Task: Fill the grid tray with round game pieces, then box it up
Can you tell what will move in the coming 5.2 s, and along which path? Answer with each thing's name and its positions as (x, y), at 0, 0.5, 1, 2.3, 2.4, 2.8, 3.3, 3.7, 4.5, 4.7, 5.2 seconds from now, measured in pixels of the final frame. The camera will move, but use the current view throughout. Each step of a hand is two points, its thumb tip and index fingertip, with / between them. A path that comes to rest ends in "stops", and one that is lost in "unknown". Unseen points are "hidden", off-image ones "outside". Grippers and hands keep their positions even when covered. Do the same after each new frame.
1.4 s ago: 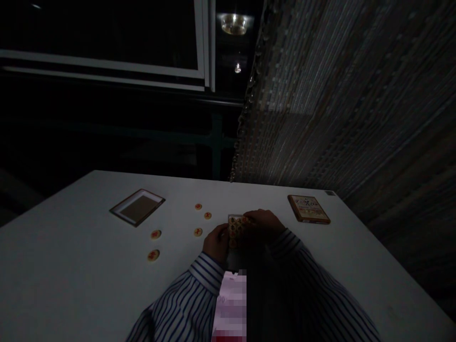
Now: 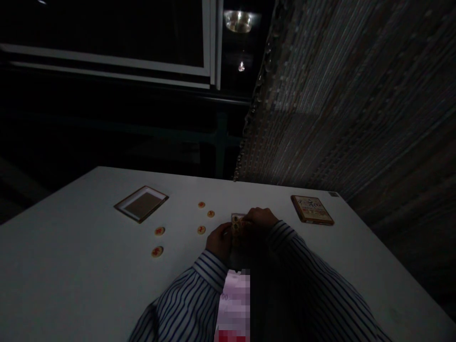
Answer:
left hand: (232, 230)/(234, 225) (232, 231)/(234, 225) (232, 231)/(234, 224) (231, 250)/(233, 230) (231, 250)/(233, 230) (231, 250)/(233, 229) (230, 250)/(232, 230) (233, 251)/(233, 231) (212, 246)/(213, 242) (198, 244)/(198, 239) (194, 213)/(192, 204)
right hand: (245, 224)/(244, 222) (246, 225)/(246, 225) (246, 224)/(246, 223) (264, 248)/(262, 231) (264, 247)/(263, 230) (264, 246)/(262, 231) (264, 247)/(261, 231) (265, 250)/(265, 232) (256, 239)/(252, 231) (243, 232)/(238, 226) (217, 205)/(213, 203)

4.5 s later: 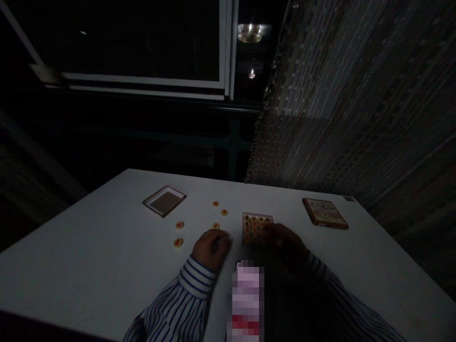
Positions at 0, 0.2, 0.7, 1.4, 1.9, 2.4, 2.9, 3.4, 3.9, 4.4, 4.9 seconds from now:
round wooden game piece with red character: (216, 203) (216, 203) (216, 203) (216, 203) (215, 204) (219, 201) (229, 203) (243, 216) (248, 222) (250, 220) (248, 224)
left hand: (227, 239)/(227, 236) (215, 236)/(214, 233) (209, 211)/(207, 203) (215, 207)/(213, 203) (217, 204)/(215, 204) (220, 201)/(218, 199) (229, 207)/(229, 201) (243, 221)/(243, 214) (247, 229)/(249, 219) (248, 220)/(250, 216) (247, 224)/(246, 222)
right hand: (268, 236)/(263, 229) (255, 228)/(250, 223) (231, 204)/(226, 202) (223, 202)/(219, 200) (223, 204)/(216, 203) (226, 200)/(219, 199) (238, 203)/(230, 200) (251, 218)/(244, 215) (253, 224)/(250, 222) (253, 221)/(253, 219) (252, 225)/(250, 223)

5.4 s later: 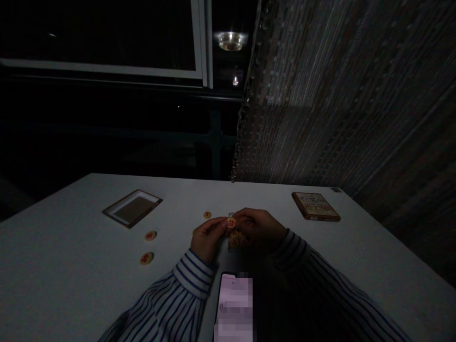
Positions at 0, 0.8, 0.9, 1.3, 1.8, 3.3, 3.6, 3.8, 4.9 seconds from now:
round wooden game piece with red character: (232, 223) (232, 226) (232, 226) (232, 227) (231, 226) (231, 225) (229, 224) (229, 224) (238, 215)
right hand: (236, 225)/(231, 221) (234, 226)/(230, 222) (234, 227)/(230, 223) (234, 226)/(229, 223) (237, 224)/(231, 221) (235, 223)/(230, 222) (231, 227)/(227, 220) (230, 229)/(227, 220) (240, 219)/(237, 212)

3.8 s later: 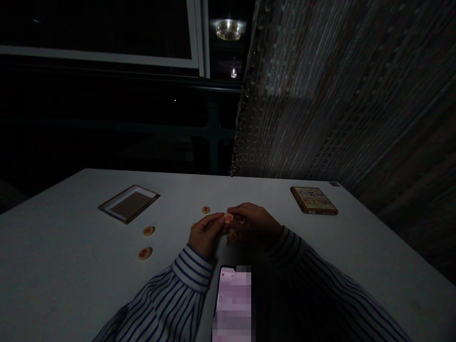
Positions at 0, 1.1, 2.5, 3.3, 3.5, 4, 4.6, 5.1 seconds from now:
round wooden game piece with red character: (228, 219) (238, 209) (232, 213) stops
right hand: (229, 223)/(226, 215) (239, 213)/(236, 207) (235, 218)/(232, 213) (234, 220)/(233, 216) stops

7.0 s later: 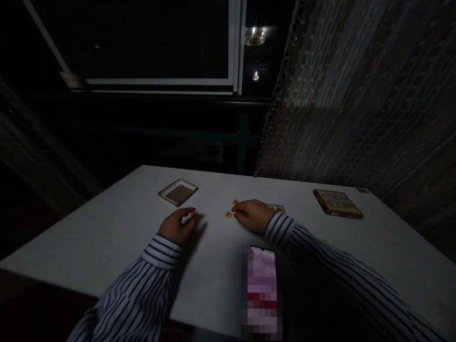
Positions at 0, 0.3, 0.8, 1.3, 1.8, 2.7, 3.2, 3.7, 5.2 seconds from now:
round wooden game piece with red character: (193, 214) (193, 214) (193, 214) (194, 213) (197, 206) (231, 209) (248, 212) (258, 209) (260, 215)
left hand: (198, 217)/(195, 210) (185, 217)/(183, 210) (192, 216)/(193, 208) (194, 213)/(195, 209) (199, 206)/(199, 201) (232, 213)/(232, 204) (248, 217)/(250, 207) (260, 213)/(260, 205) (258, 212)/(257, 210)
right hand: (236, 214)/(231, 212) (217, 212)/(213, 210) (207, 211)/(204, 209) (210, 210)/(206, 209) (218, 206)/(213, 203) (250, 208)/(243, 203) (264, 213)/(258, 210) (270, 211)/(266, 211) (263, 213)/(259, 212)

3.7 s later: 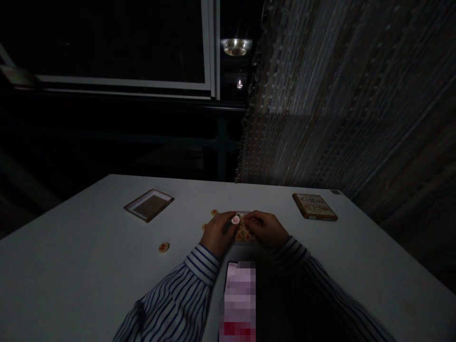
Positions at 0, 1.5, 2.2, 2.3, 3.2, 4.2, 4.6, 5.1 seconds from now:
right hand: (247, 221)/(244, 222) (240, 224)/(237, 223) (242, 222)/(238, 220) (242, 222)/(238, 220) (241, 223)/(236, 219) (242, 224)/(237, 218) (240, 223)/(236, 221) (240, 226)/(234, 222)

